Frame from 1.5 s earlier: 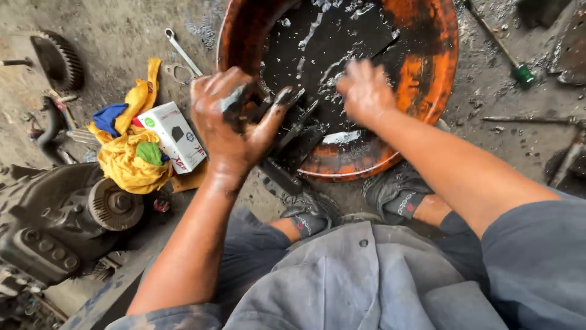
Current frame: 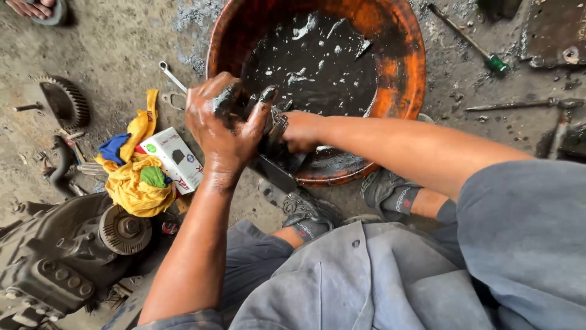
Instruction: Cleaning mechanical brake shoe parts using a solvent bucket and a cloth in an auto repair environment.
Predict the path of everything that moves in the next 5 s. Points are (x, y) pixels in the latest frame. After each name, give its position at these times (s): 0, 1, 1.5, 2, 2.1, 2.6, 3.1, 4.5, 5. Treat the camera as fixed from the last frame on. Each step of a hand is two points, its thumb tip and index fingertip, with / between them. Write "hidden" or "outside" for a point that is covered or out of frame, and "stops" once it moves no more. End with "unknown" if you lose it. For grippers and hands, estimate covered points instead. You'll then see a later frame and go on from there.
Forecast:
dark metal brake shoe: (266, 142) (270, 132) (270, 132) (272, 144) (274, 142) (273, 137) (265, 121) (261, 139) (284, 116)
wet dark gray cloth: (277, 128) (278, 93) (288, 100) (288, 105) (288, 102) (328, 90) (331, 111) (291, 77) (203, 99)
left hand: (265, 98)/(232, 80) (268, 94)/(237, 74) (277, 98)/(243, 70) (283, 103)/(260, 77) (278, 103)/(251, 79) (261, 89)/(229, 74) (250, 62)/(220, 52) (215, 46)/(199, 48) (238, 37)/(231, 25)
right hand: (295, 141)/(281, 130) (289, 121)/(283, 116) (287, 123)/(287, 117) (296, 132)/(292, 129) (303, 119)/(301, 115) (346, 103)/(343, 75) (336, 113)/(326, 101) (282, 95)/(298, 96) (224, 110)/(187, 88)

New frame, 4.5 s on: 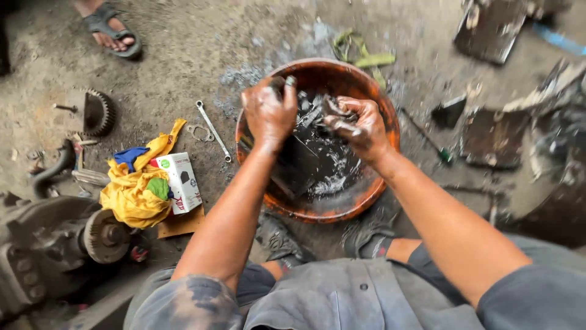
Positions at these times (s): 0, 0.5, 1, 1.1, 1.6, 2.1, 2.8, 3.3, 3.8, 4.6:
dark metal brake shoe: (295, 156) (305, 154) (306, 142) (306, 146) (314, 138) (317, 148) (316, 151) (317, 147) (318, 140) (302, 133)
wet dark gray cloth: (334, 115) (270, 112) (283, 101) (284, 101) (309, 91) (311, 88) (347, 120) (324, 116) (346, 126) (344, 124)
left hand: (290, 83)/(275, 82) (292, 90)/(290, 82) (295, 101)/(292, 87) (288, 103)/(283, 87) (290, 138)/(282, 127) (305, 106)/(298, 90) (295, 111)/(290, 110) (297, 107)/(290, 104) (302, 103)/(297, 110) (275, 112)/(277, 115)
right hand: (325, 124)/(334, 129) (280, 124)/(266, 99) (294, 104)/(285, 76) (300, 99)/(290, 71) (323, 96)/(318, 74) (311, 90)/(319, 72) (334, 99)/(334, 92) (311, 111)/(304, 112) (355, 157)/(335, 136) (339, 137)/(350, 121)

